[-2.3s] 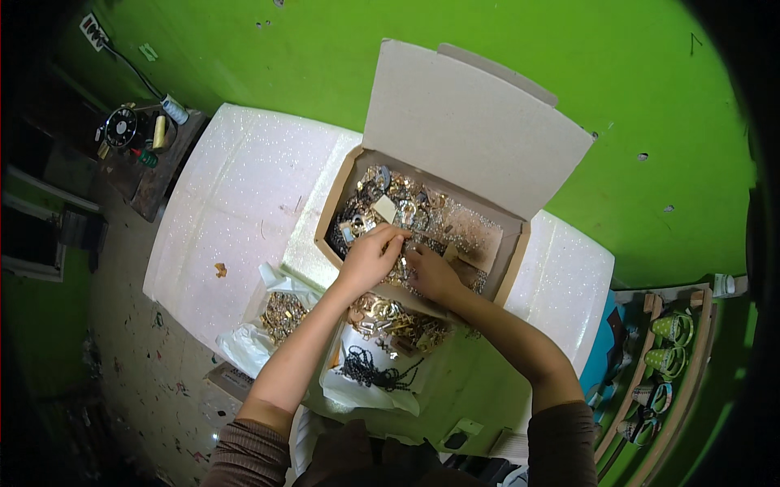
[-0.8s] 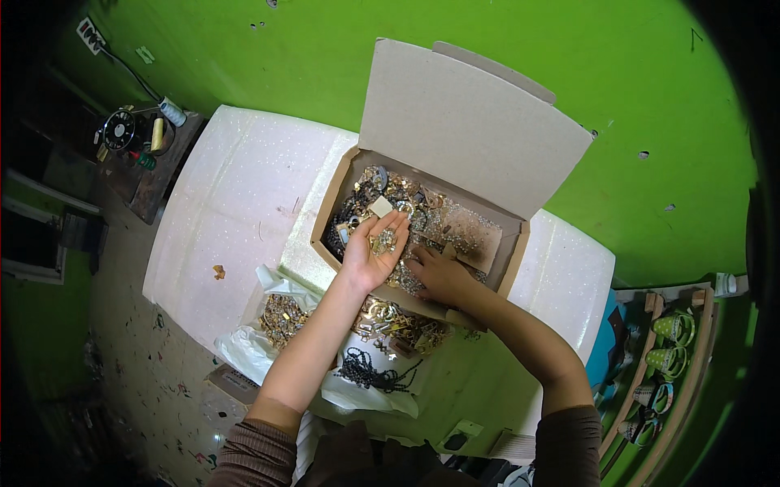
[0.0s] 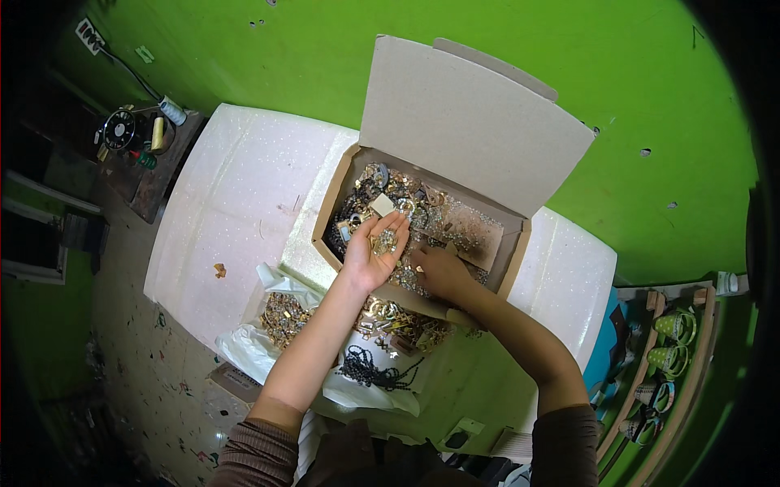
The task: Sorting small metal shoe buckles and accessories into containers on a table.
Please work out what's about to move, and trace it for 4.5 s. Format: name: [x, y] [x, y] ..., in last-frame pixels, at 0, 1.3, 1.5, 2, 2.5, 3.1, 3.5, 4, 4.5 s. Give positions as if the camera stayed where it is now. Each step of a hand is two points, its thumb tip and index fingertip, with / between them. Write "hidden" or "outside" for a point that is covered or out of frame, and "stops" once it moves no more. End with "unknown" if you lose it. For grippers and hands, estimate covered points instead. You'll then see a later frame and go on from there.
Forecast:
handful of small gold and silver metal fittings: [384, 242] [382, 242] [383, 244] [408, 250] [382, 309] [261, 319] [272, 317] stops
left hand: [376, 218]/[397, 214] [375, 219]/[393, 214] [377, 222]/[397, 217] [406, 226]/[420, 229] [377, 284]/[394, 285] [256, 299]/[267, 297] [271, 301]/[288, 297] [279, 307]/[302, 304] [280, 303]/[300, 301]
right hand: [426, 271]/[417, 259] [418, 271]/[420, 263] [424, 249]/[426, 247] [430, 249]/[415, 244] [433, 299]/[415, 280] [328, 337]/[318, 323] [299, 331]/[293, 310] [282, 334]/[285, 322] [275, 330]/[282, 318]

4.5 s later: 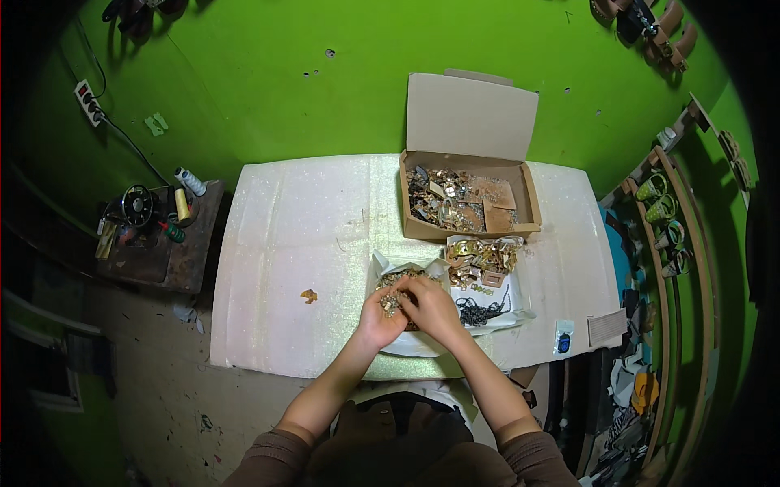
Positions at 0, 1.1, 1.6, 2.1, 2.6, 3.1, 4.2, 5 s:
right hand: [404, 300]/[405, 288] [413, 295]/[412, 286] [414, 295]/[411, 289] [409, 291]/[410, 281] [421, 284]/[420, 279] [425, 281]/[424, 276] [424, 292]/[424, 286] [411, 293]/[411, 288]

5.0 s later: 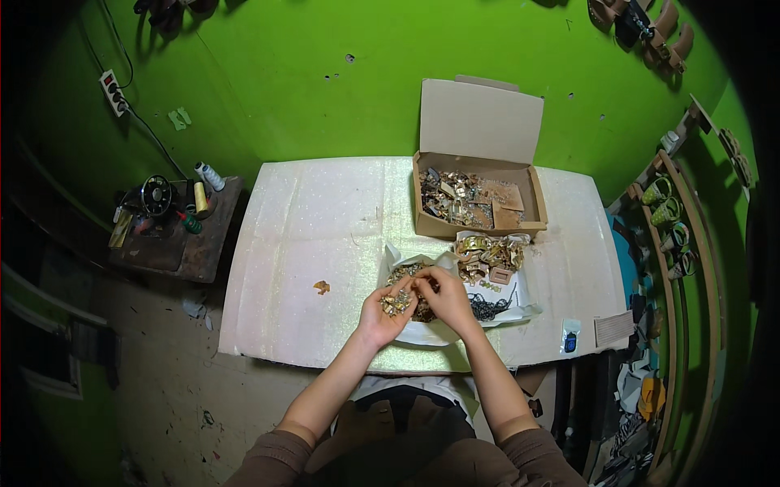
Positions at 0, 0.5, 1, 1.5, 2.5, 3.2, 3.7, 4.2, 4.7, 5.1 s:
handful of small gold and silver metal fittings: [396, 303] [399, 304] [396, 301] [396, 296] [395, 294] [414, 294] [424, 288] [428, 286] stops
left hand: [391, 289]/[407, 279] [396, 285]/[412, 282] [395, 285]/[415, 275] [389, 282]/[408, 271] [388, 283]/[407, 272] [386, 263]/[401, 276] [378, 280]/[395, 275] [379, 279]/[399, 272] [399, 267]/[411, 263] [390, 270]/[404, 267]
right hand: [421, 282]/[421, 278] [411, 298]/[412, 288] [405, 308]/[407, 294] [430, 276]/[430, 273] [434, 278]/[427, 278] [416, 282]/[411, 284] [433, 277]/[422, 276] [438, 274]/[426, 276] [443, 280]/[430, 280] [439, 277]/[426, 272]

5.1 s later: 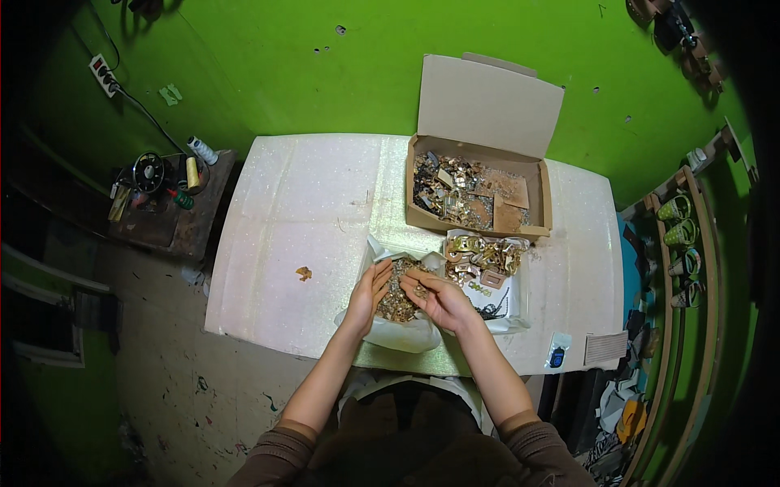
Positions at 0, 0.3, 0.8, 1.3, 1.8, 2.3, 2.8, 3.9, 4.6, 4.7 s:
right hand: [424, 277]/[411, 269] [413, 285]/[406, 276] [419, 290]/[405, 272] [411, 299]/[409, 282] [409, 300]/[414, 277] [489, 251]/[481, 246] [501, 201]/[494, 194] [486, 224]/[480, 219] [489, 234]/[483, 230] [483, 230]/[474, 217]

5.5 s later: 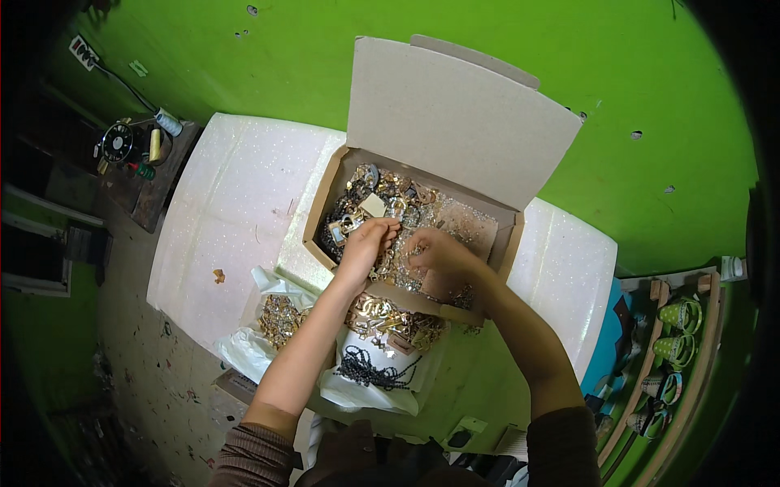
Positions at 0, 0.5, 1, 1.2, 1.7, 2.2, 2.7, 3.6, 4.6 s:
handful of small gold and silver metal fittings: hidden [392, 250] [366, 243] [367, 245] [372, 243] [405, 251] [370, 301] [259, 315] [263, 329]
left hand: [382, 224]/[396, 223] [390, 224]/[402, 224] [363, 219]/[378, 214] [363, 220]/[379, 215] [365, 219]/[381, 214] [402, 226]/[416, 228] [367, 276]/[381, 271] [254, 294]/[266, 292] [258, 309]/[280, 304]
right hand: [410, 265]/[411, 256] [402, 244]/[388, 235] [402, 283]/[397, 263] [401, 287]/[396, 271] [413, 246]/[409, 233] [432, 241]/[419, 222] [427, 319]/[421, 297] [301, 355]/[306, 341] [278, 344]/[285, 340]

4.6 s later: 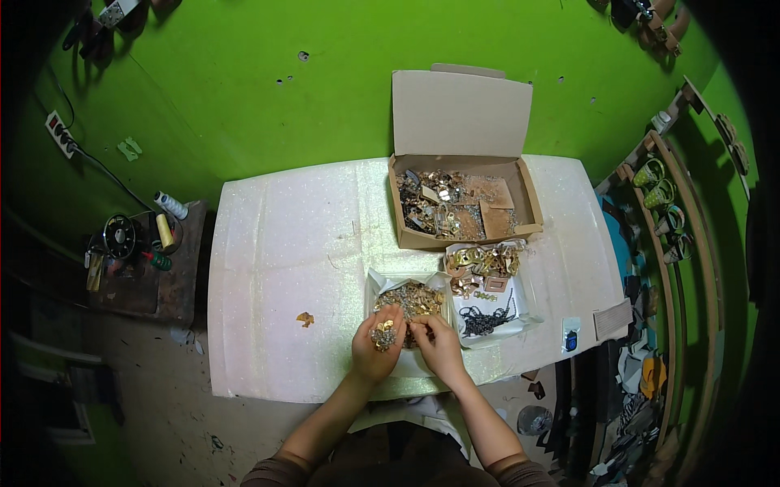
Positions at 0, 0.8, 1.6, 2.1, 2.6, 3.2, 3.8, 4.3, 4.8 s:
handful of small gold and silver metal fittings: [383, 335] [379, 337] [408, 341] [400, 350] [381, 339] [390, 324] [404, 328] [389, 310] [402, 329]
left hand: [372, 316]/[389, 304] [371, 318]/[388, 302] [401, 322]/[415, 311] [392, 333]/[405, 317] [375, 325]/[391, 306] [388, 304]/[407, 298] [398, 281]/[405, 301] [383, 287]/[397, 293] [391, 286]/[393, 304]
right hand: [414, 327]/[416, 323] [429, 326]/[425, 325] [418, 328]/[418, 320] [428, 311]/[425, 305] [434, 307]/[428, 300] [426, 308]/[418, 300] [415, 310]/[406, 311] [423, 312]/[407, 309] [413, 313]/[402, 312]

